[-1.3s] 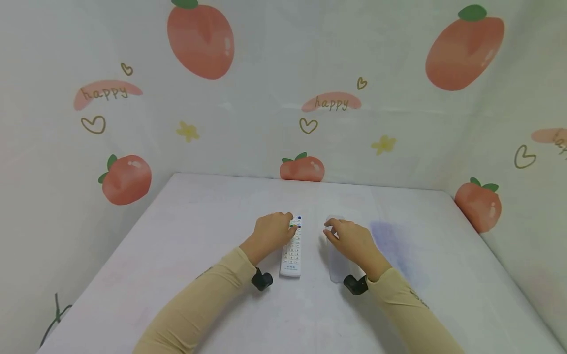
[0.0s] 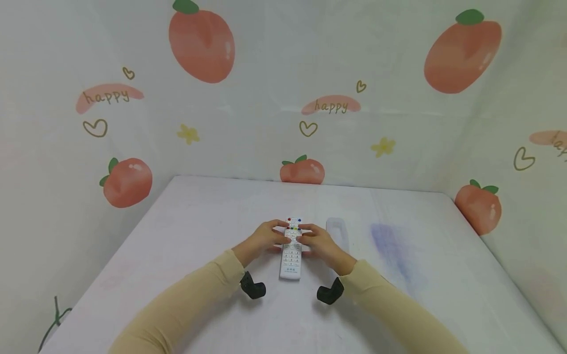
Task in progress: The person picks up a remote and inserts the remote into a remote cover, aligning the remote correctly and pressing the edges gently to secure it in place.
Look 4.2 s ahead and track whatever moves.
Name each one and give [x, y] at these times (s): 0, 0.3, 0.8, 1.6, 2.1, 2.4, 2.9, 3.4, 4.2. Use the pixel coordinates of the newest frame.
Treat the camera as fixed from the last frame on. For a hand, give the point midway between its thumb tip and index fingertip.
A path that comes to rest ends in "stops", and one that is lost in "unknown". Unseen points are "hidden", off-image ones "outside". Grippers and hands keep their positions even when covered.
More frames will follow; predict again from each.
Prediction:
white remote control: [291, 248] [292, 248] [293, 245] [296, 235] [305, 214] [304, 222] [304, 228] [302, 232] [299, 231]
left hand: [287, 235] [289, 238] [290, 237] [294, 224] [295, 216] [296, 219] [296, 211] [301, 219] [297, 219]
right hand: [295, 234] [295, 239] [297, 238] [302, 233] [310, 215] [309, 213] [309, 216] [307, 219] [322, 213]

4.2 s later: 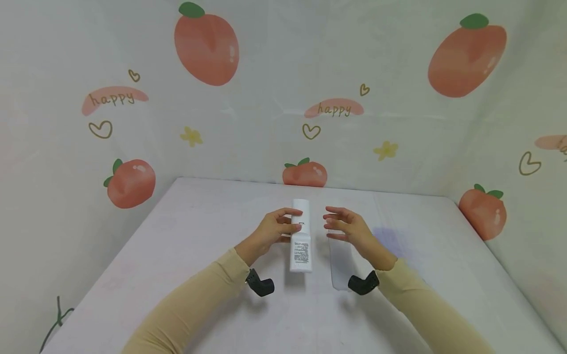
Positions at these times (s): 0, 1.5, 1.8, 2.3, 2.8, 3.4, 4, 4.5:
white remote control: [301, 234] [301, 234] [304, 226] [313, 207] [321, 210] [325, 212] [330, 220] [330, 222]
left hand: [300, 221] [298, 221] [298, 214] [305, 203] [315, 210] [321, 209] [327, 215] [327, 216]
right hand: [325, 216] [344, 232] [346, 231] [345, 231] [347, 231] [344, 230] [341, 230] [336, 222]

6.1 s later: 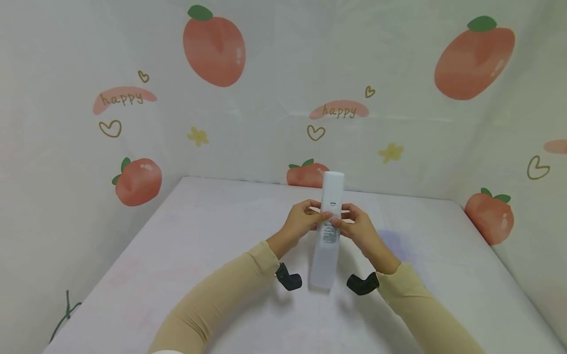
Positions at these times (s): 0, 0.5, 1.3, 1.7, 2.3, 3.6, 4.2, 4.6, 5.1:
translucent remote cover: [325, 255] [324, 249] [324, 252] [327, 249] [317, 245] [325, 239] [326, 248] stops

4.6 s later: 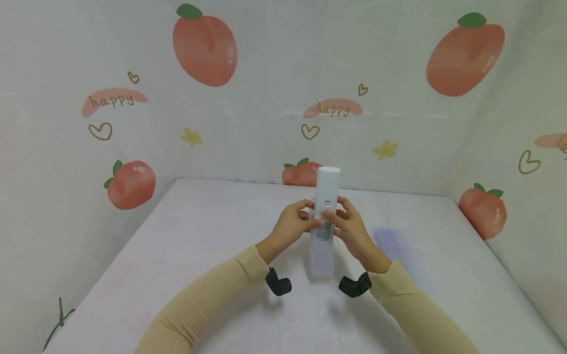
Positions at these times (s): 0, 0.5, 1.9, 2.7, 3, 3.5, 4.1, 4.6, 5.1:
white remote control: [326, 207] [329, 210] [320, 213] [323, 215] [327, 214] [325, 214] [328, 216] [318, 209] [325, 222]
translucent remote cover: [322, 244] [322, 247] [315, 248] [319, 249] [320, 248] [313, 248] [319, 250] [315, 241] [321, 258]
left hand: [320, 217] [314, 216] [316, 220] [316, 224] [309, 217] [309, 214] [319, 219] [316, 215] [321, 228]
right hand: [326, 203] [327, 208] [328, 223] [322, 215] [326, 214] [323, 214] [326, 215] [327, 219] [331, 223]

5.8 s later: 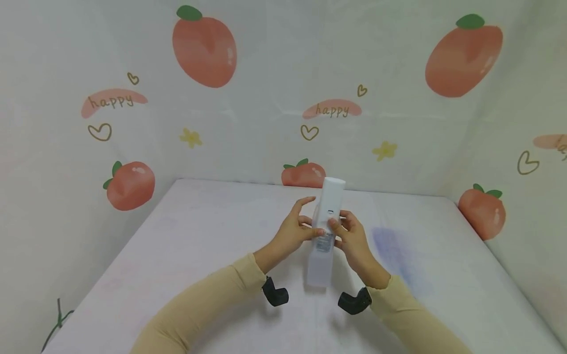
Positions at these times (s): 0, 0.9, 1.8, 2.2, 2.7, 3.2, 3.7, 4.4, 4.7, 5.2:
white remote control: [329, 217] [318, 220] [321, 213] [317, 210] [315, 222] [315, 219] [321, 221] [313, 230] [319, 224] [309, 218]
translucent remote cover: [322, 252] [308, 252] [315, 244] [315, 242] [313, 255] [310, 247] [315, 249] [307, 261] [314, 254] [309, 249]
left hand: [318, 217] [306, 214] [318, 217] [314, 214] [312, 224] [309, 221] [306, 223] [303, 224] [308, 222] [307, 220]
right hand: [328, 216] [316, 219] [322, 211] [326, 218] [321, 217] [314, 215] [322, 219] [311, 227] [318, 220] [320, 223]

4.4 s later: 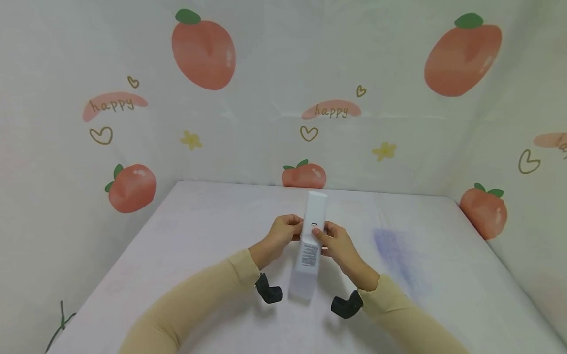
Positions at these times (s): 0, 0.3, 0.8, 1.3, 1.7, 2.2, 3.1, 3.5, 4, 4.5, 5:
white remote control: [313, 231] [319, 224] [309, 219] [316, 227] [312, 218] [321, 222] [324, 226] [319, 233] [324, 224] [318, 220] [317, 222]
translucent remote cover: [307, 262] [314, 255] [309, 250] [316, 256] [316, 248] [317, 249] [322, 253] [312, 261] [316, 253] stops
left hand: [303, 224] [308, 223] [307, 221] [315, 229] [311, 222] [313, 222] [310, 228] [307, 219] [312, 225] [310, 220] [314, 219]
right hand: [311, 228] [318, 221] [320, 224] [325, 221] [322, 211] [320, 219] [323, 222] [318, 229] [322, 220] [328, 217] [325, 227]

